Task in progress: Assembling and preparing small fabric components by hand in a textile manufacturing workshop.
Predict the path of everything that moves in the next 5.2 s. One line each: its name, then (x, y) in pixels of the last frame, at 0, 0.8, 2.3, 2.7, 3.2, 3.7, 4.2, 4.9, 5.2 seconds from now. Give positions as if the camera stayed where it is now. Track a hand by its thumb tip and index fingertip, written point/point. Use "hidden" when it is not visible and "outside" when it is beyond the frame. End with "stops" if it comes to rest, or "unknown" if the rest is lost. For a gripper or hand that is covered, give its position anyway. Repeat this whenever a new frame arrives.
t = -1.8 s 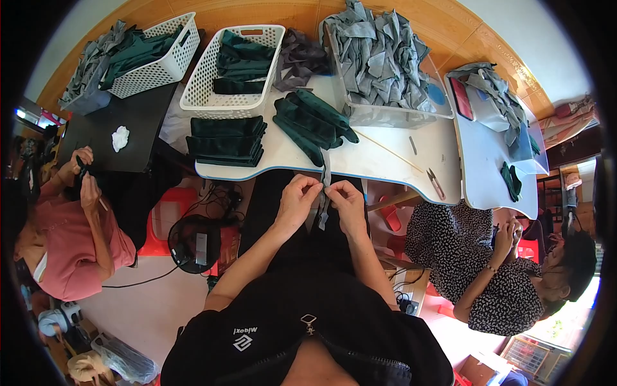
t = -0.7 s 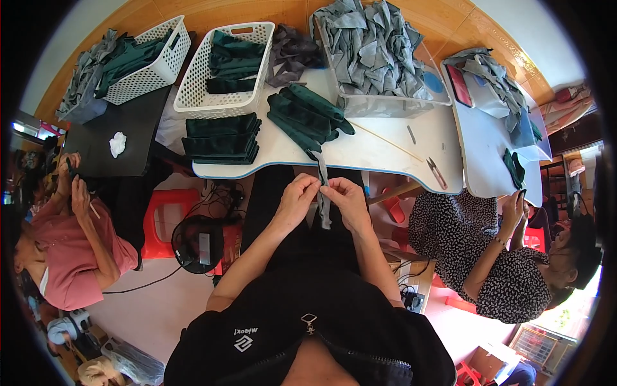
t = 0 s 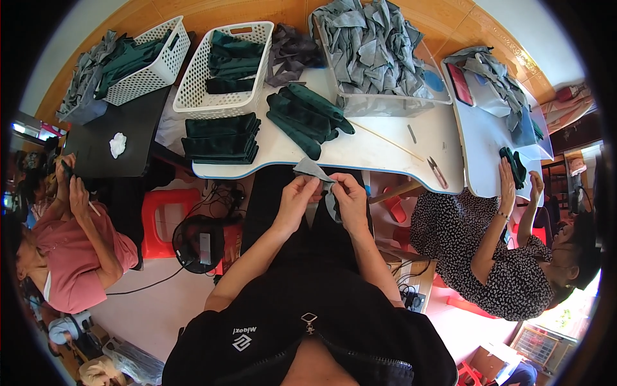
grey and green fabric piece: (324, 179) (319, 195) (295, 180) (294, 182) (294, 186) (290, 188) (294, 177) (274, 189) (264, 196)
left hand: (315, 192)/(320, 193) (314, 193)/(317, 191) (293, 185)/(300, 186) (301, 190)/(306, 186) (295, 182)/(302, 183) (286, 178)/(294, 182) (292, 189)/(289, 189) (274, 182)/(278, 185) (266, 191)/(269, 191)
right hand: (328, 194)/(326, 188) (319, 202)/(314, 193) (304, 197)/(300, 186) (300, 192)/(297, 180) (300, 189)/(298, 182) (295, 195)/(294, 190) (301, 187)/(299, 180) (278, 192)/(276, 193) (272, 197)/(274, 209)

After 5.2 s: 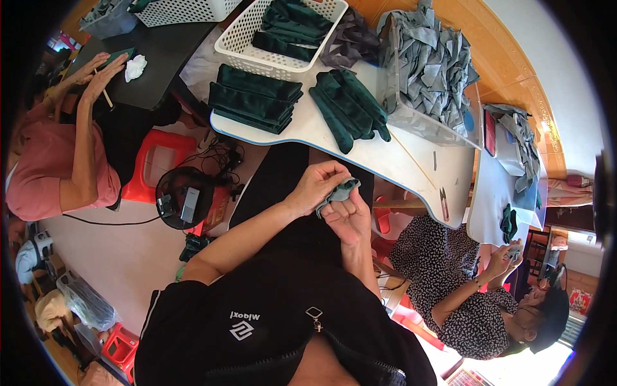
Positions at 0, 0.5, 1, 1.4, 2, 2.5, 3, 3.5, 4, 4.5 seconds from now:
grey and green fabric piece: (339, 191) (329, 193) (308, 205) (316, 197) (320, 211) (329, 220) (339, 240) (348, 252) (358, 229) (351, 211)
left hand: (342, 185)/(346, 187) (332, 202)/(340, 186) (323, 212)/(332, 194) (316, 201)/(320, 189) (319, 207)/(321, 199) (330, 216)/(330, 213) (336, 239)/(337, 237) (343, 257)/(342, 257) (360, 229)/(364, 219) (348, 213)/(348, 208)
right hand: (351, 196)/(349, 209) (347, 204)/(337, 209) (321, 210)/(305, 200) (361, 199)/(314, 197) (368, 203)/(319, 208) (368, 210)/(333, 218) (382, 234)/(337, 243) (383, 251)/(344, 263) (395, 223)/(359, 230) (386, 212)/(346, 220)

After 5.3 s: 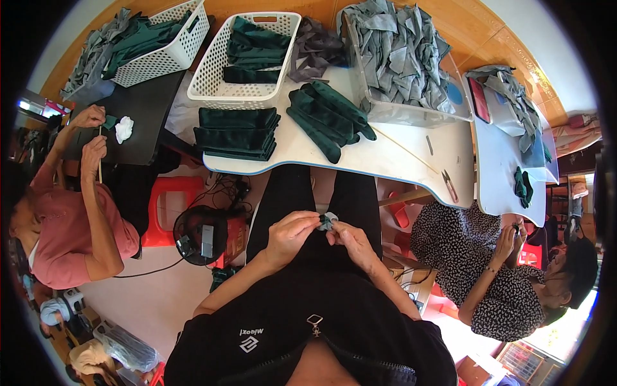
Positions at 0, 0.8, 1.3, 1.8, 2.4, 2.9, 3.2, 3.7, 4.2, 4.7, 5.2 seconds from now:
grey and green fabric piece: (328, 222) (317, 227) (314, 229) (312, 241) (323, 269) (319, 234) (328, 216) (323, 212) (335, 208) (354, 194) (321, 162)
left hand: (314, 236)/(314, 230) (308, 235)/(311, 228) (309, 235)/(308, 230) (309, 241)/(308, 241) (315, 279)/(316, 277) (314, 236)/(314, 236) (302, 221)/(305, 222) (303, 208)/(305, 193) (292, 199)/(294, 194) (354, 211)/(360, 207) (331, 181)/(335, 178)
right hand: (338, 239)/(319, 229) (352, 216)/(320, 240) (352, 216)/(317, 234) (354, 223)/(316, 245) (347, 261)/(325, 285) (320, 242)/(326, 227) (334, 222)/(330, 215) (328, 218)/(321, 217) (344, 214)/(335, 215) (362, 208)/(359, 201) (416, 167)/(420, 160)

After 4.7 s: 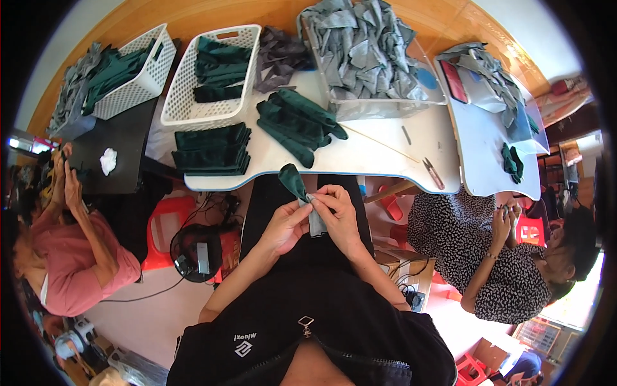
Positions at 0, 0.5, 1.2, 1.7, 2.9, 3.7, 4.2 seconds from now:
grey and green fabric piece: (304, 200) (260, 176) (276, 149) (268, 142) (267, 158) (288, 167) (302, 186)
thin wooden stick: (380, 144) (360, 136) (312, 188) (307, 179) (300, 198) (335, 204) (315, 169)
left hand: (306, 217)/(313, 212) (271, 193)/(276, 189) (270, 159)/(276, 150) (270, 155)/(268, 143) (276, 175)/(269, 150) (284, 177)/(283, 155) (295, 201)/(303, 195)
right hand: (313, 213)/(309, 206) (373, 162)/(376, 154) (332, 221)/(328, 215) (325, 214)/(321, 209) (313, 241)/(304, 238) (322, 239)/(320, 231) (307, 206)/(308, 202)

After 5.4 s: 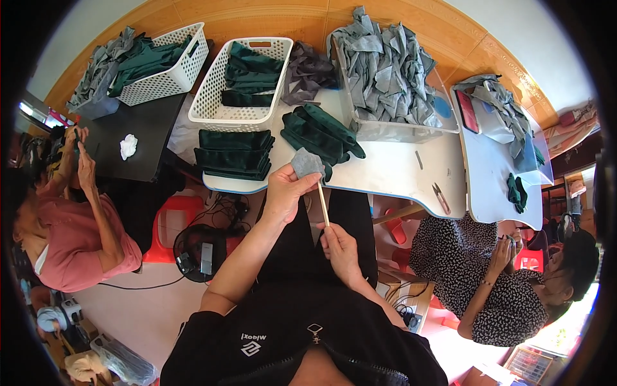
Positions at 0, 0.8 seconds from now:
grey and green fabric piece: (308, 165) (324, 176)
thin wooden stick: (323, 205) (322, 236)
left hand: (314, 184)/(313, 172) (331, 200)/(329, 188)
right hand: (323, 239)/(314, 238) (330, 192)/(327, 191)

